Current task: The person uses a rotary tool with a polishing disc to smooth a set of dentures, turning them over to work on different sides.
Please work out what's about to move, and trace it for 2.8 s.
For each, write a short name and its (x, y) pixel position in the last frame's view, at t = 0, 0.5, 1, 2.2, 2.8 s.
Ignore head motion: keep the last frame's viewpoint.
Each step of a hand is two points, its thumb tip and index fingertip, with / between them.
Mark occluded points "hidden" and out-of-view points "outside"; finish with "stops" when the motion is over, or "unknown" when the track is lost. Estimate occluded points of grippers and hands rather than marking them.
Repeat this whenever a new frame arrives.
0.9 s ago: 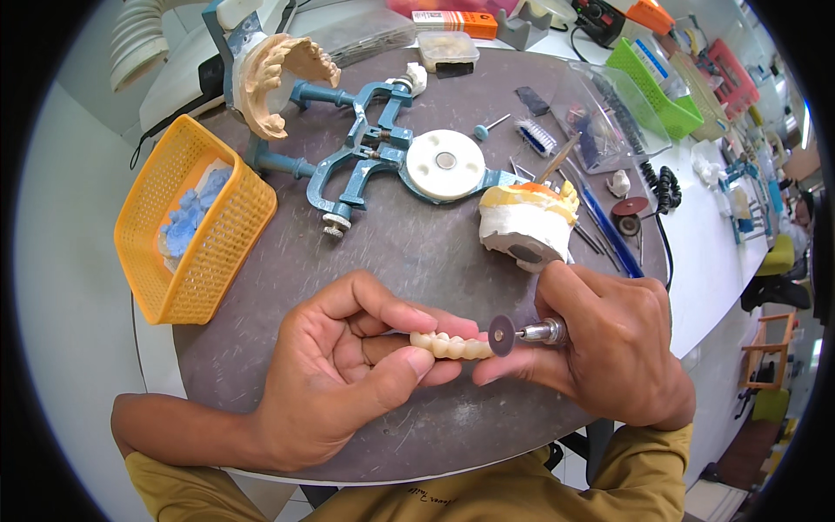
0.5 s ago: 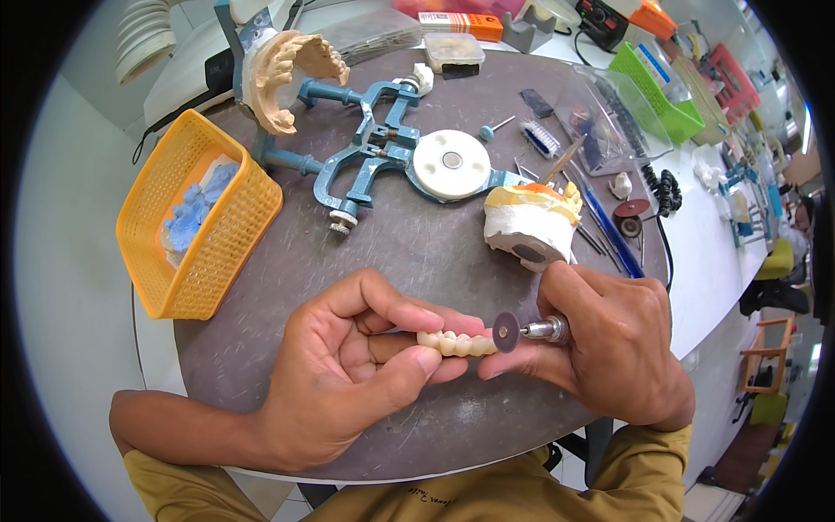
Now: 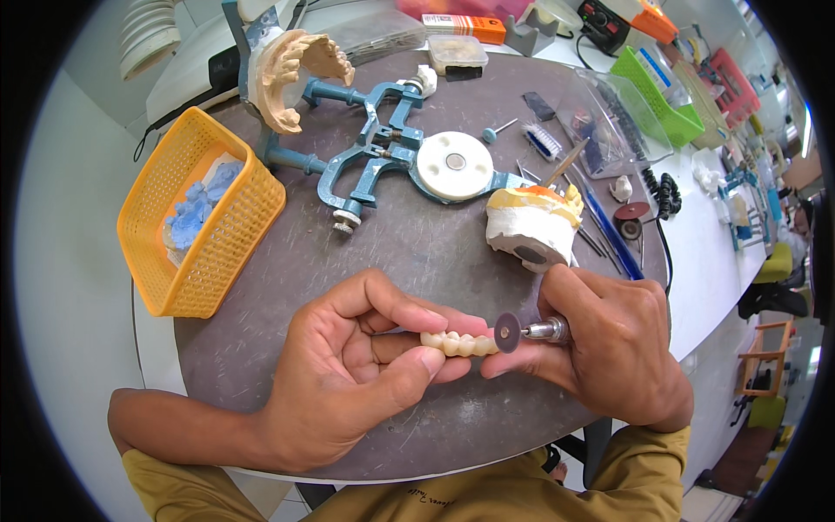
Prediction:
ivory dental bridge: (459, 345) (456, 341) (458, 341) (435, 281) (438, 236)
rotary tool with polishing disc: (549, 331) (549, 335) (551, 325) (591, 290) (582, 231)
left hand: (440, 354)/(421, 322) (440, 353)/(420, 320) (436, 346)/(420, 313) (404, 276)/(419, 248) (440, 242)/(454, 199)
right hand: (494, 372)/(566, 319) (494, 367)/(569, 324) (493, 368)/(568, 318) (537, 302)/(589, 280) (551, 238)/(585, 228)

